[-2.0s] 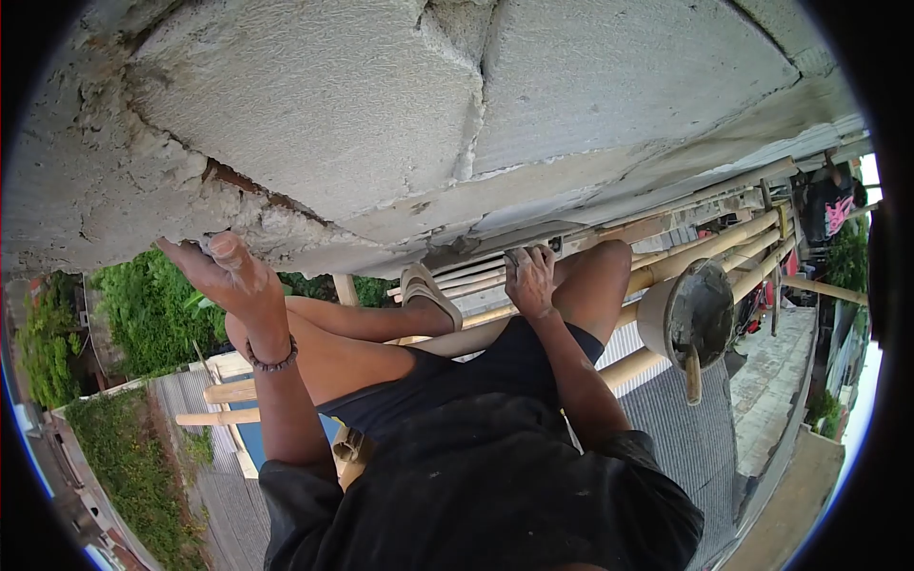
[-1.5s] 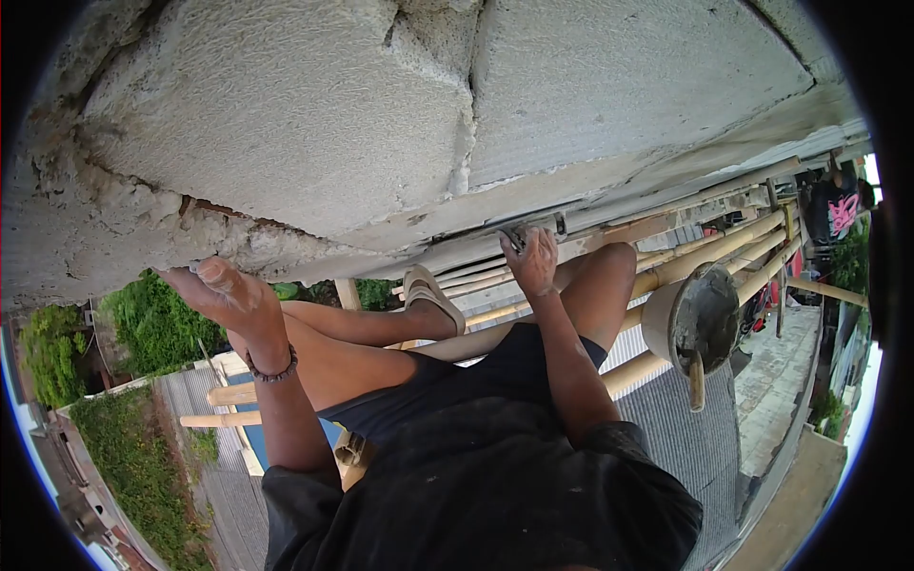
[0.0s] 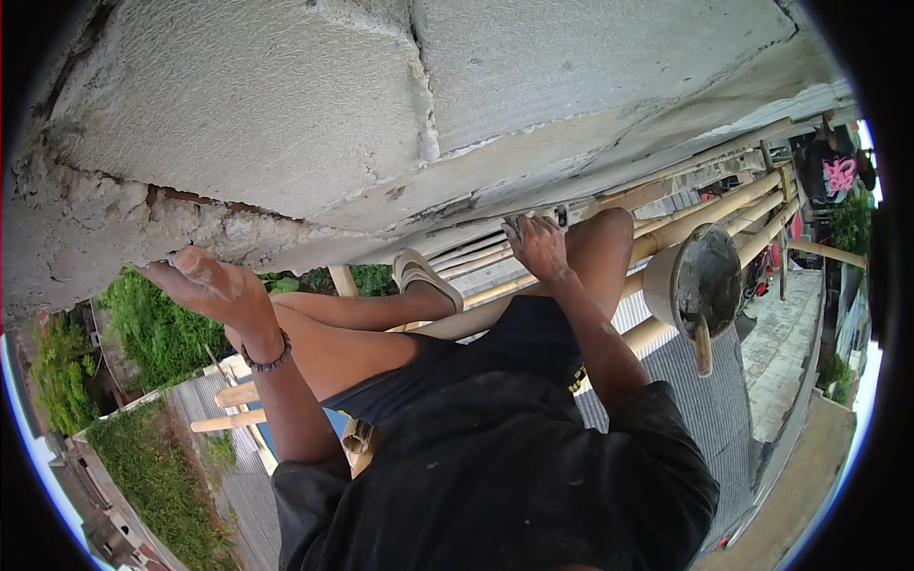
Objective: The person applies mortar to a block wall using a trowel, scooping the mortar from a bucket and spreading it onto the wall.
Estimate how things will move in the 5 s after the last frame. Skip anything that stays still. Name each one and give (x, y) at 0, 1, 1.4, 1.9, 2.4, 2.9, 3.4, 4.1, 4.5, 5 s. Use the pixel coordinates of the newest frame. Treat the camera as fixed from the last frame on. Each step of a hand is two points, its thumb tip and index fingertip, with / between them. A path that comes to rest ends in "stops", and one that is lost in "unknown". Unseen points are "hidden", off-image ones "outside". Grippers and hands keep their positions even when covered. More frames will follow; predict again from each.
rectangular steel plastering trowel: (514, 213) (508, 200) (545, 178) (500, 200) (540, 198) (518, 187) (523, 221) (632, 157) (518, 213) (520, 197)
left hand: (185, 268)/(184, 256) (193, 252)/(141, 257) (191, 260)/(138, 254) (191, 251)/(138, 253) (182, 249)/(148, 243) (204, 250)/(138, 257) (185, 252)/(140, 249) (183, 252)/(143, 252) (194, 257)/(136, 254) (201, 248)/(142, 249)
right hand: (509, 228)/(522, 228) (505, 215)/(517, 215) (555, 194)/(567, 181) (493, 215)/(506, 213) (544, 207)/(558, 203) (514, 201)/(530, 198) (513, 233)/(523, 226) (632, 169)/(647, 174) (507, 231)/(515, 221) (505, 211)/(519, 206)

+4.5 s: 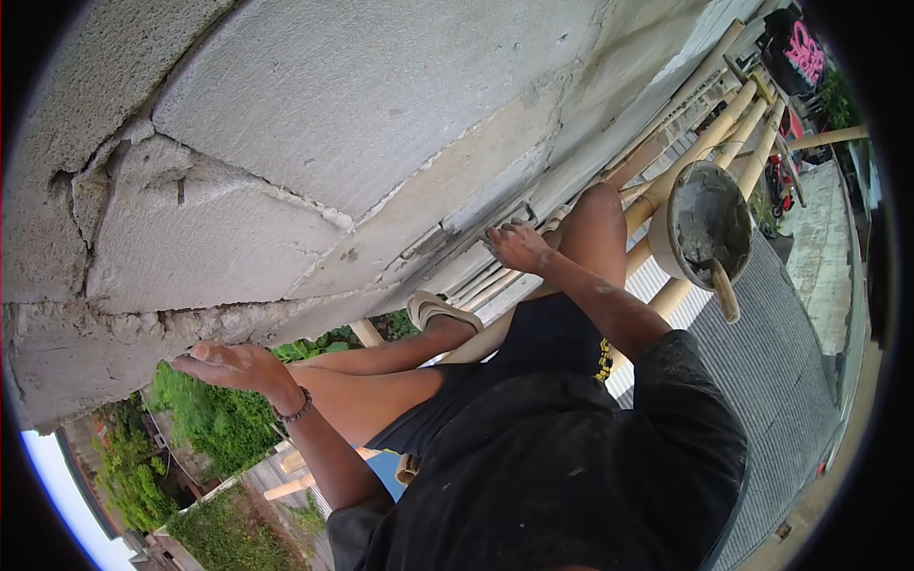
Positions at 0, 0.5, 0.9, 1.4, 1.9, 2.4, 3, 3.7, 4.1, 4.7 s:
rectangular steel plastering trowel: (497, 226) (485, 212) (490, 217) (460, 229) (521, 217) (522, 240) (471, 270) (460, 287) (451, 299) (455, 304)
left hand: (211, 347)/(171, 354) (217, 339)/(174, 350) (203, 348)/(198, 344) (197, 350)/(169, 340) (415, 494)/(402, 487) (308, 517)/(288, 542) (359, 416)/(340, 435) (366, 410)/(339, 435) (342, 421)/(322, 431) (341, 425)/(331, 425)
right hand: (492, 245)/(497, 234) (475, 230)/(487, 221) (497, 221)/(505, 210) (463, 240)/(473, 231) (536, 229)/(540, 205) (534, 251)/(537, 232) (480, 291)/(482, 283) (465, 304)/(482, 284) (458, 316)/(473, 296) (459, 326)/(467, 310)

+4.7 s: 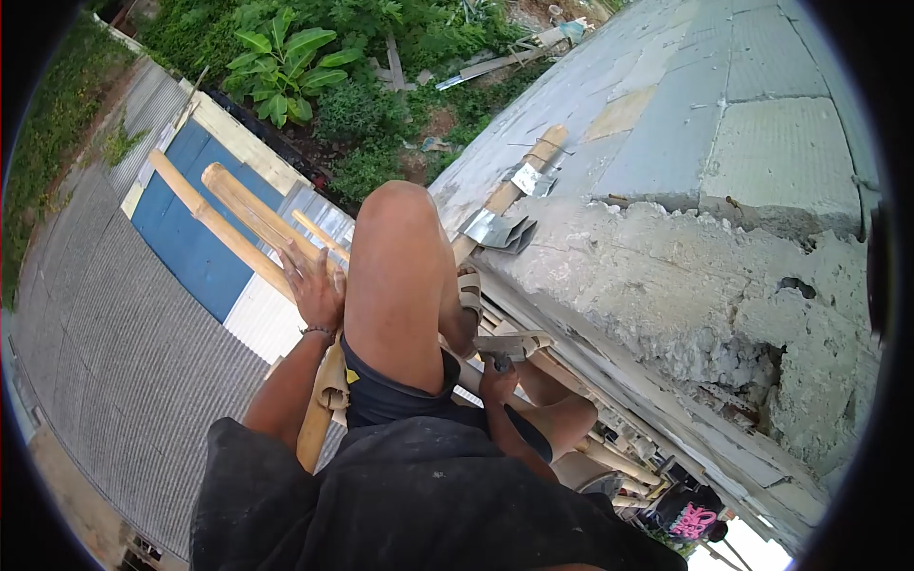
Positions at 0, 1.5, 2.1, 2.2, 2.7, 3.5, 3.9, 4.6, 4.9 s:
rectangular steel plastering trowel: (507, 347) (587, 390) (644, 433) (662, 440) (666, 426) (505, 343) (502, 344) (533, 394) (570, 423)
left hand: (336, 269)/(324, 249) (339, 270)/(322, 250) (337, 277)/(324, 257) (324, 307)/(310, 287) (232, 373)/(218, 356) (336, 268)/(323, 249) (334, 272)/(323, 250) (464, 257)/(457, 247) (523, 381)/(514, 387)
right hand: (489, 358)/(502, 357) (571, 400)/(584, 399) (629, 438)/(630, 436) (647, 442)/(646, 439) (656, 433)/(651, 428) (490, 357)/(506, 351) (494, 358)/(506, 355) (532, 408)/(541, 398) (546, 433)/(554, 421)

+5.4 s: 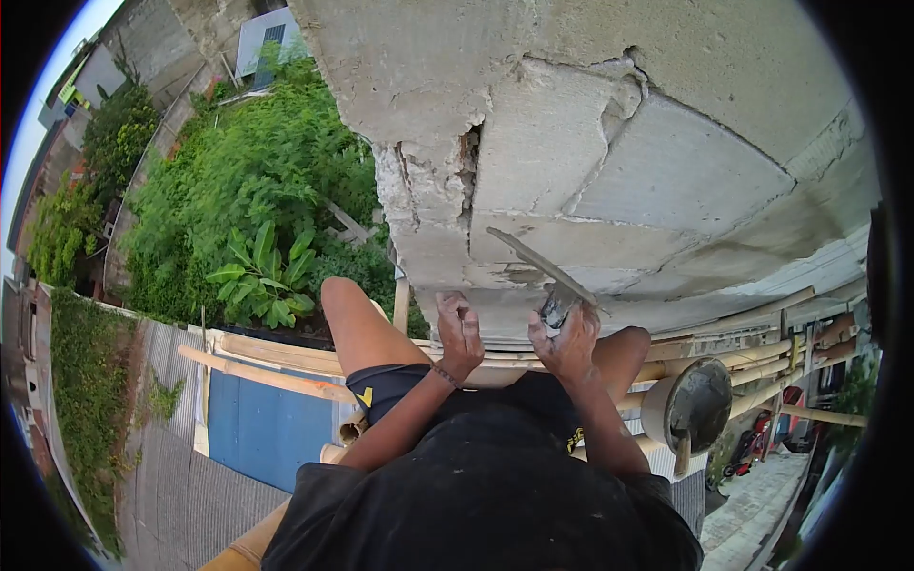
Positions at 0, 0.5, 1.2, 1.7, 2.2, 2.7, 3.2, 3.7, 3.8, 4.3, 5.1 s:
rectangular steel plastering trowel: (550, 276) (524, 310) (527, 297) (563, 276) (551, 307) (609, 254) (576, 304) (687, 233) (755, 203) (589, 290) (591, 321)
left hand: (465, 313)/(465, 304) (343, 235)/(341, 220) (409, 187)/(357, 153) (410, 184)/(369, 142) (407, 185)/(358, 149) (404, 179)/(363, 146) (396, 189)/(350, 166) (397, 178)/(360, 152) (394, 177)/(361, 152) (373, 197)/(317, 181) (389, 204)/(347, 174)
right hand: (530, 317)/(551, 296) (507, 325)/(519, 316) (513, 308)/(523, 306) (552, 287)/(565, 292) (544, 314)/(555, 314) (604, 270)/(617, 272) (568, 315)/(579, 316) (685, 251)/(697, 251) (745, 221)/(753, 220) (585, 304)/(593, 309) (592, 327)/(598, 304)

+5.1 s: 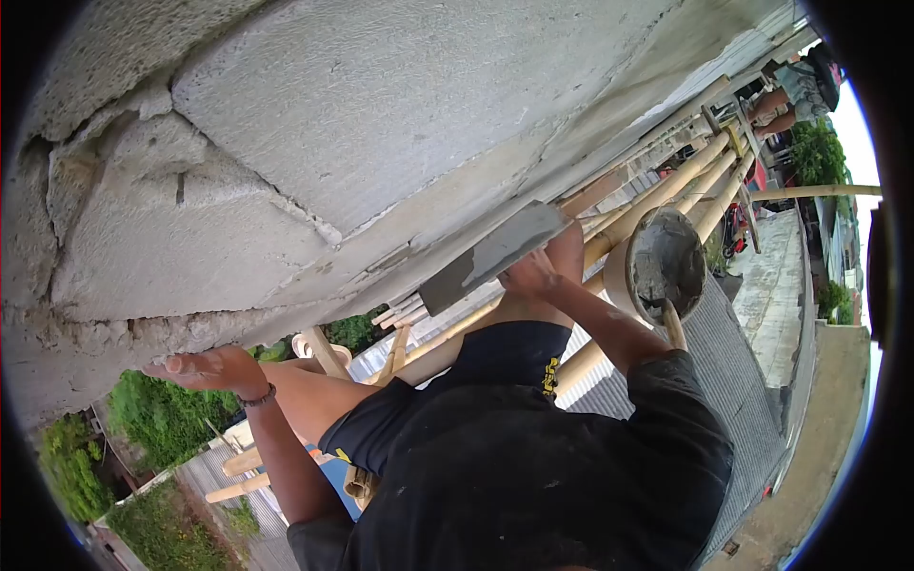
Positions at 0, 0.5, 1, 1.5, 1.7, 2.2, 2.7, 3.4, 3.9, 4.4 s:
rectangular steel plastering trowel: (493, 257) (484, 220) (589, 164) (473, 217) (494, 189) (468, 196) (427, 207) (460, 277) (447, 286) (542, 132)
left hand: (199, 347)/(151, 358) (189, 353)/(157, 364) (172, 364)/(137, 345) (174, 368)/(139, 346) (173, 373)/(136, 346) stops
right hand: (498, 262)/(491, 235) (486, 231)/(498, 230) (602, 174)/(603, 135) (472, 241)/(487, 238) (494, 214)/(511, 207) unknown

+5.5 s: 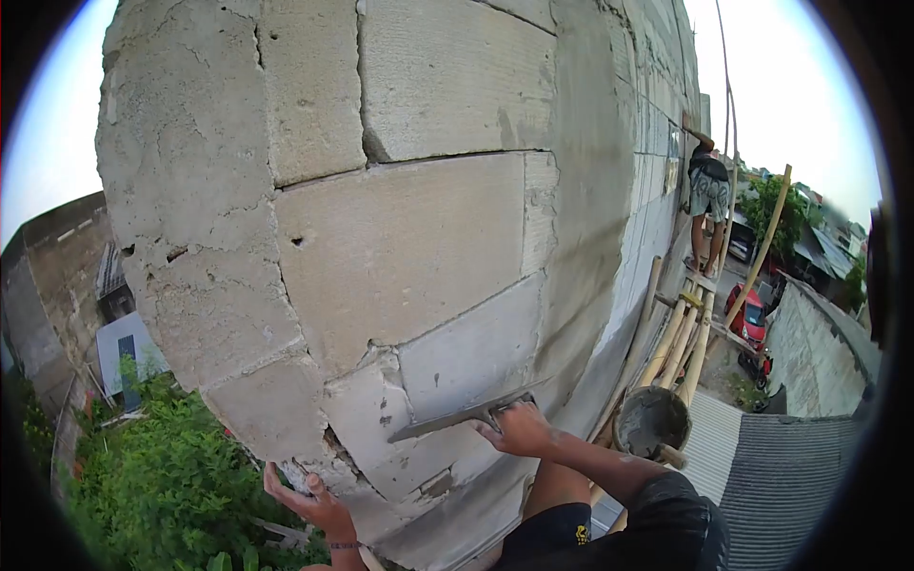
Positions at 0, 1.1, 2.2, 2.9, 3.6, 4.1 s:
rectangular steel plastering trowel: (471, 411) (471, 427) (468, 391) (449, 398) (450, 398) (458, 387)
left hand: (311, 477)/(267, 465) (317, 518)/(308, 503) (335, 537)/(345, 535) stops
right hand: (476, 424)/(498, 421) (485, 475)/(484, 480) (457, 427)/(463, 444) (450, 430)/(457, 447) (448, 431)/(458, 449) (449, 425)/(461, 442)

